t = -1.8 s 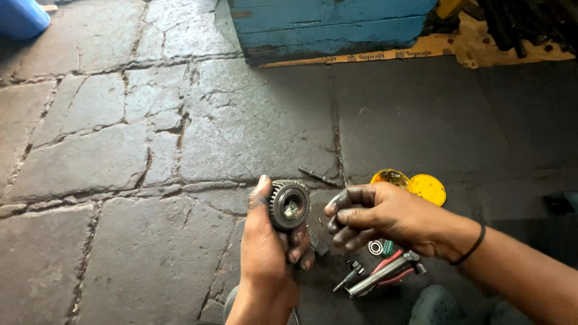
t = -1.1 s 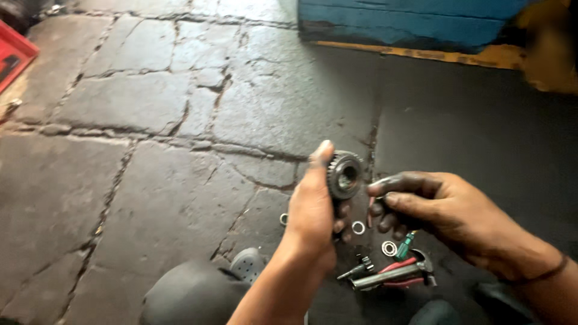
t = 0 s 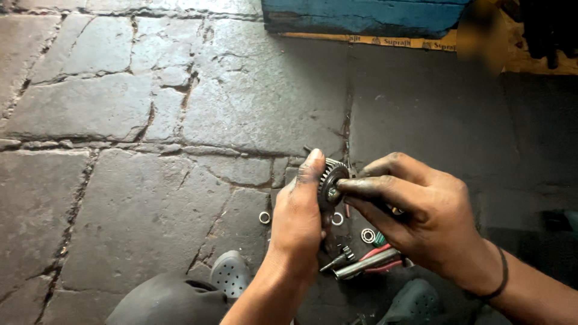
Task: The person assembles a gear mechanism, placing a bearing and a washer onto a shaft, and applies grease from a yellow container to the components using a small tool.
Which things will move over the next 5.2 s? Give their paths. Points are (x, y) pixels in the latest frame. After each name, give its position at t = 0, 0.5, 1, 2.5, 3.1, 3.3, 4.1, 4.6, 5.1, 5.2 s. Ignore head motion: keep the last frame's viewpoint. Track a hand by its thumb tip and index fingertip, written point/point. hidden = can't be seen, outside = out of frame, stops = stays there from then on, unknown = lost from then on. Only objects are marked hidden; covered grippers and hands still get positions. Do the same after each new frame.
toothed steel gear: (332, 185) (339, 182) (338, 183) (339, 179) (338, 177) stops
left hand: (313, 154)/(338, 179) (320, 153)/(344, 181) (320, 157)/(342, 176) (322, 154)/(344, 173) (320, 151)/(344, 171) (323, 148)/(344, 167) (314, 147)/(338, 168) (313, 144)/(340, 168) stops
right hand: (350, 202)/(343, 178) (352, 200)/(345, 182) (349, 201)/(351, 190) (358, 209)/(349, 184) (352, 209)/(341, 182) (354, 200)/(348, 178) (351, 204)/(344, 181) (351, 204)/(345, 181) (351, 198)/(352, 169) (358, 202)/(349, 175)

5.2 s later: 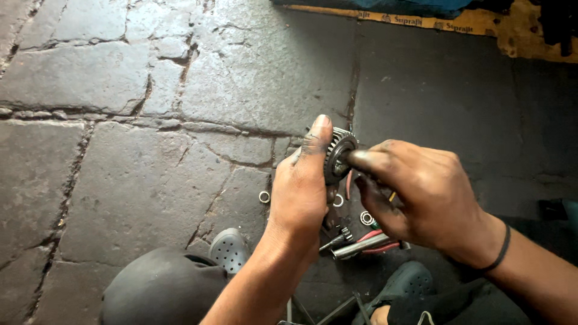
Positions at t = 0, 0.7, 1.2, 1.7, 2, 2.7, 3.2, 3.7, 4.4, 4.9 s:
toothed steel gear: (340, 156) (335, 157) (348, 166) (358, 168) (360, 163) (360, 171) (360, 174) (352, 177) (347, 176) (339, 140)
left hand: (319, 124)/(348, 155) (305, 125)/(344, 172) (315, 137)/(354, 175) (330, 141)/(380, 167) (329, 135)/(382, 150) (331, 158)/(376, 155) (322, 144)/(372, 162) (309, 150)/(370, 160) (309, 155)/(366, 172) (297, 114)/(353, 108)
right hand: (362, 186)/(356, 157) (358, 181)/(384, 145) (356, 199)/(366, 110) (353, 207)/(384, 108) (355, 204)/(406, 109) (353, 213)/(393, 122) (348, 223)/(374, 124) (344, 218)/(387, 128) (344, 211)/(382, 130) (393, 146)/(407, 107)

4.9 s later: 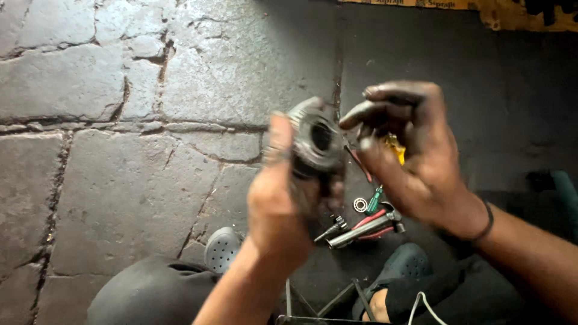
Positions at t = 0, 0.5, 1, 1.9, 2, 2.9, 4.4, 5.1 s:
toothed steel gear: (315, 139) (271, 142) (286, 147) (293, 162) (290, 160) (316, 191) (324, 166) (326, 172)
left hand: (268, 117)/(328, 104) (216, 110)/(300, 119) (244, 115)/(307, 130) (257, 133)/(311, 152) (254, 131)/(312, 148) (307, 177)/(334, 147) (314, 154)/(338, 124) (316, 162)/(343, 130)
right hand: (370, 142)/(383, 99) (337, 189)/(341, 180) (322, 182)/(328, 176) (321, 179)/(323, 181) (320, 179)/(321, 178) (376, 134)/(364, 140) (354, 194)/(355, 170) (345, 207)/(345, 178)

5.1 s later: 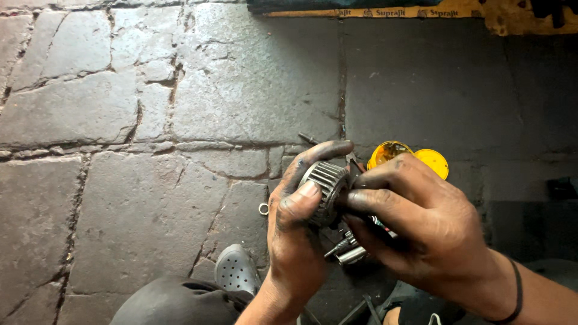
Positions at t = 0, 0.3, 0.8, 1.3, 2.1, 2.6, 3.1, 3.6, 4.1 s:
toothed steel gear: (326, 192) (328, 193) (327, 195) (315, 194) (288, 177) (282, 186) (297, 189) (307, 183) (318, 180)
left hand: (314, 185)/(344, 147) (317, 185)/(345, 147) (317, 189)/(343, 151) (293, 183)/(330, 146) (237, 160)/(304, 121) (234, 168)/(303, 123) (258, 167)/(317, 129) (275, 165)/(323, 141) (293, 167)/(335, 135)
right hand: (347, 226)/(346, 198) (348, 228)/(345, 203) (349, 224)/(345, 203) (365, 222)/(358, 197) (337, 214)/(342, 209) (331, 214)/(340, 212) (366, 129)/(360, 118) (398, 157)/(380, 143) (370, 203)/(359, 183)

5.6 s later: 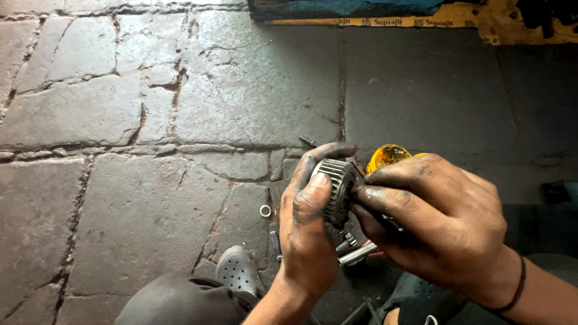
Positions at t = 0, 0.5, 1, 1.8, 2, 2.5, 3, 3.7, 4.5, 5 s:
left hand: (321, 179)/(348, 151) (324, 182)/(347, 154) (319, 179)/(344, 152) (323, 178)/(348, 153) (322, 180)/(346, 152) (319, 175)/(347, 151) (321, 175)/(347, 150) (314, 173)/(344, 149) stops
right hand: (351, 212)/(361, 190) (350, 217)/(359, 193) (351, 209)/(356, 188) (354, 211)/(356, 184) (352, 213)/(357, 188) (366, 202)/(364, 186) (360, 202)/(363, 180) (367, 198)/(364, 171) (357, 201)/(352, 179) (363, 200)/(348, 182)

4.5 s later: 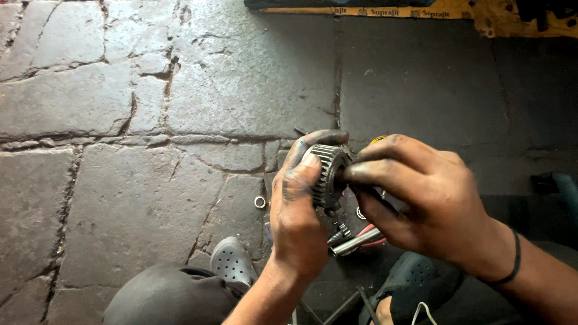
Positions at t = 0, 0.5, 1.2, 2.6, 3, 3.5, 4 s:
toothed steel gear: (329, 176) (328, 176) (324, 177) (319, 175) (292, 168) (296, 181) (318, 183)
left hand: (310, 160)/(341, 138) (311, 162)/(342, 138) (304, 163)/(337, 140) (299, 154)/(329, 134) (256, 144)/(303, 124) (259, 160)/(319, 136) (294, 163)/(338, 139)
right hand: (352, 193)/(348, 171) (359, 192)/(344, 174) (358, 184)/(358, 159) (355, 197)/(356, 174) (318, 195)/(324, 184) (320, 226)/(320, 216) (424, 115)/(419, 84)

